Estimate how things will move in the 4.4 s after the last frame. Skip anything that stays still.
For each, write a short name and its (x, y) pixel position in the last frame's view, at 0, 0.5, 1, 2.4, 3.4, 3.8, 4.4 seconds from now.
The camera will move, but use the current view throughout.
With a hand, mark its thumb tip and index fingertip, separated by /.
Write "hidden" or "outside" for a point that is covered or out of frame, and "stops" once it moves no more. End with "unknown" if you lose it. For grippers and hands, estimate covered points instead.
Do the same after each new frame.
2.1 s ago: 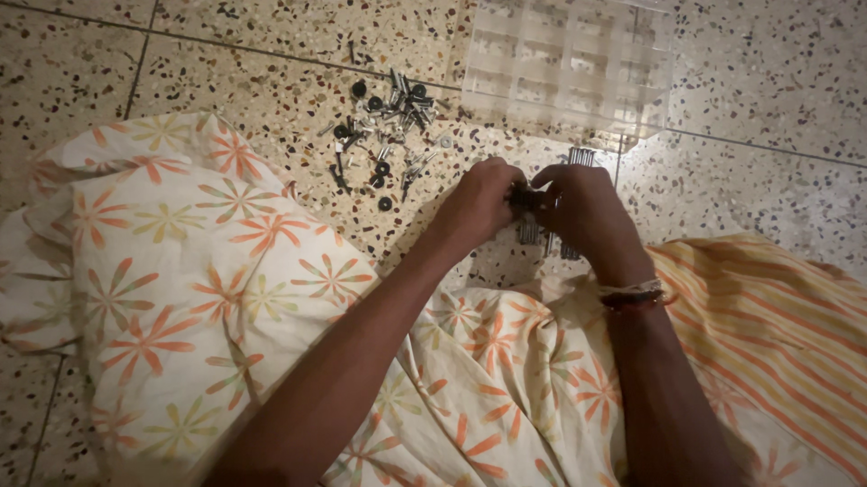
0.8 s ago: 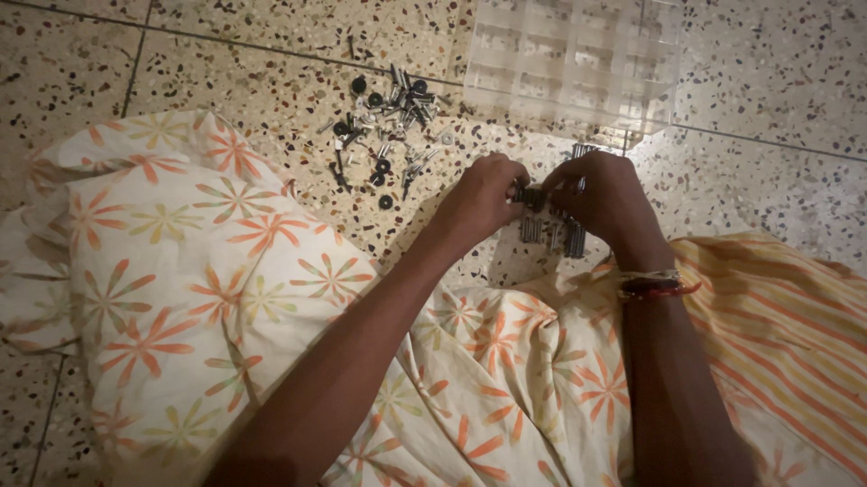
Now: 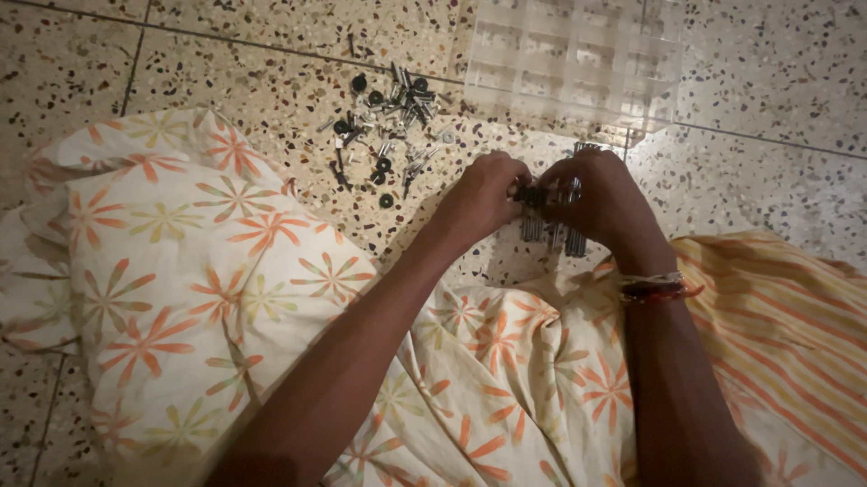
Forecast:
left hand: (525, 209)/(526, 184) (520, 212)/(522, 184) (514, 208)/(515, 184) (456, 166)/(458, 145) (350, 139)/(346, 136) (427, 162)/(420, 163) (500, 198)/(480, 207)
right hand: (543, 212)/(541, 186) (546, 211)/(546, 184) (557, 207)/(550, 178) (591, 172)/(582, 157) (582, 169)/(580, 159) stops

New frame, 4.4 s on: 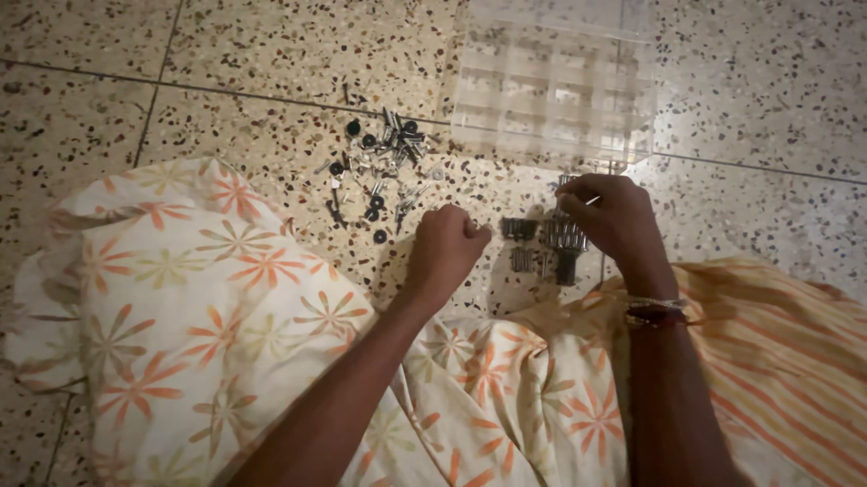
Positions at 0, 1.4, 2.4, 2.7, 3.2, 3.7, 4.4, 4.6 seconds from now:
left hand: (487, 231)/(469, 240) (485, 246)/(478, 235) (494, 249)/(485, 239) (495, 247)/(486, 238) (496, 247)/(486, 239) (498, 247)/(488, 239) (498, 252)/(493, 216) (498, 254)/(492, 216)
right hand: (565, 199)/(564, 191) (607, 172)/(601, 164) (599, 175)/(595, 167) (599, 174)/(594, 169) (596, 176)/(591, 171) stops

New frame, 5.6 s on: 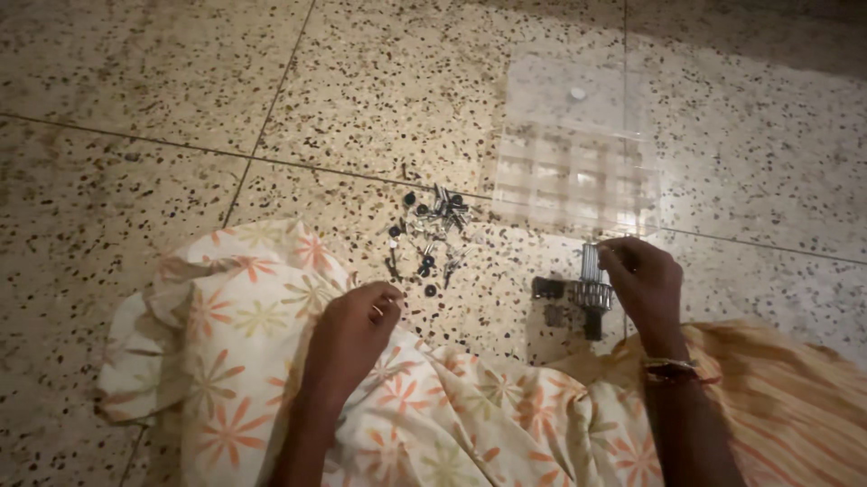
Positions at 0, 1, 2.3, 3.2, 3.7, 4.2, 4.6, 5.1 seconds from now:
thin black screw: (390, 268) (390, 268) hidden hidden hidden (481, 322) (482, 335) (476, 327)
left hand: (394, 302)/(393, 294) (391, 327)/(383, 330) (380, 262)/(380, 262) (384, 286)/(378, 278) (404, 282)/(390, 281) (472, 311)/(478, 310) (474, 338)/(479, 333) (473, 328)/(472, 321)
right hand: (604, 251)/(604, 246) (495, 310)/(489, 301) (476, 380)/(471, 367) (480, 376)/(479, 368) (478, 374)/(476, 364) (484, 327)/(472, 309) (492, 349)/(480, 332) (504, 350)/(498, 332)

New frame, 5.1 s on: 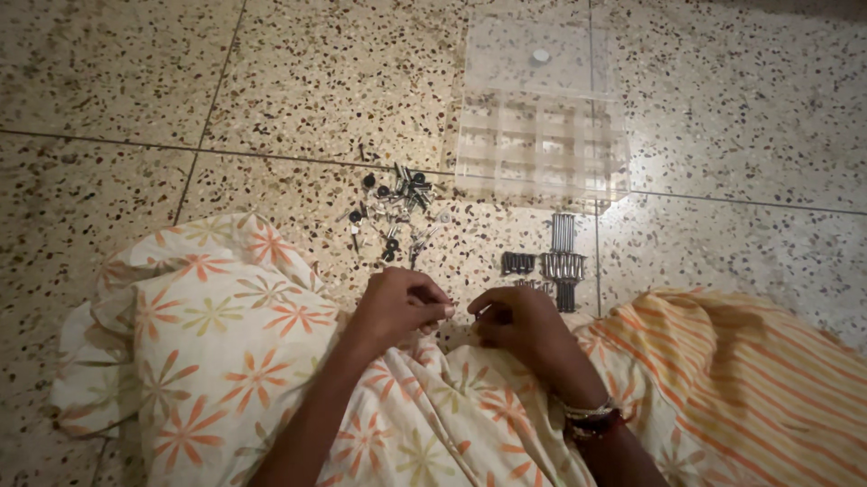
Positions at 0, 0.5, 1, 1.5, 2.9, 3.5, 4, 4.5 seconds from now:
thin black screw: (448, 311) (502, 263) (553, 217) (554, 214) stops
left hand: (446, 312)/(446, 305) (524, 251)/(513, 246) (545, 224)/(547, 220) (545, 231)/(547, 212) (549, 221)/(547, 208) stops
right hand: (477, 332)/(471, 314) (574, 242)/(570, 232) (567, 210)/(565, 205) (561, 211)/(562, 203) (562, 205)/(564, 206) (563, 201)/(565, 200) (573, 197)/(574, 190) (575, 212)/(571, 204)

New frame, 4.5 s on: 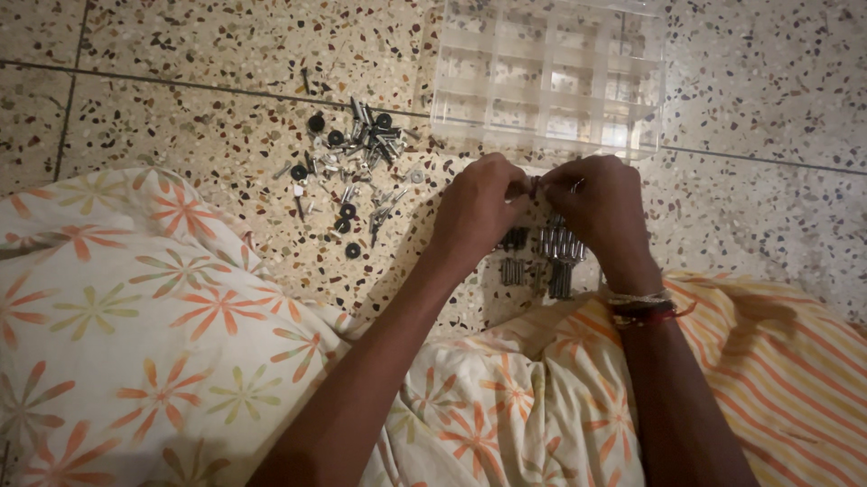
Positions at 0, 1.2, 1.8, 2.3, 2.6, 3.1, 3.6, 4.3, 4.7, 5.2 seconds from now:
thin black screw: (375, 233) (375, 233) (375, 233) (375, 233) (375, 233) (376, 236) (438, 215) (524, 187) stops
left hand: (526, 201)/(522, 187) (527, 197)/(525, 185) (526, 198)/(525, 183) (496, 191)/(494, 181) (342, 235)/(338, 223) (376, 240)/(364, 247) (456, 214)/(454, 195) (519, 196)/(516, 171) (521, 202)/(524, 171) (521, 195)/(529, 165)
right hand: (553, 187)/(548, 177) (549, 190)/(547, 182) (550, 191)/(548, 182) (550, 182)/(554, 177) (554, 181)/(560, 177) (565, 182)/(567, 177) (589, 176)/(589, 169) (584, 168)/(587, 159) (561, 192)/(559, 180) (556, 196)/(553, 182)

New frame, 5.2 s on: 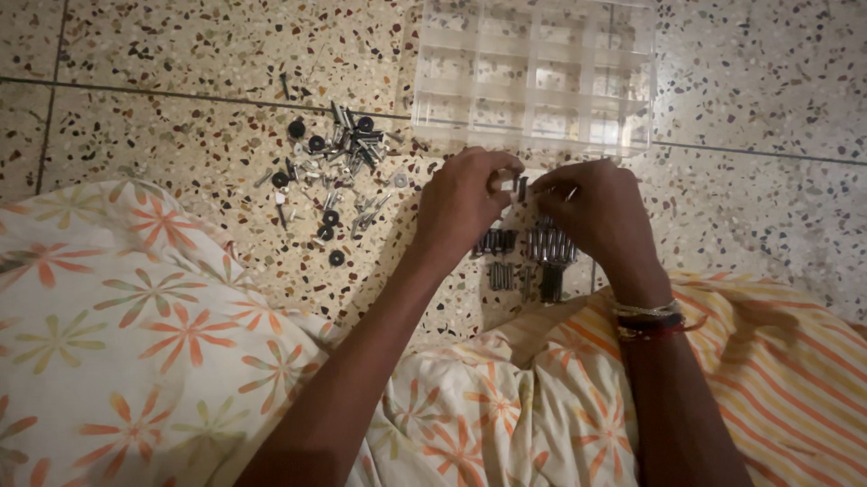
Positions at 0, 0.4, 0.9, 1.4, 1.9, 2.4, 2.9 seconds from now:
left hand: (509, 197)/(515, 167) (511, 199)/(508, 173) (513, 194)/(507, 174) (511, 191)/(506, 180) (513, 189)/(505, 185) (511, 190)/(503, 185) (500, 185)/(496, 181)

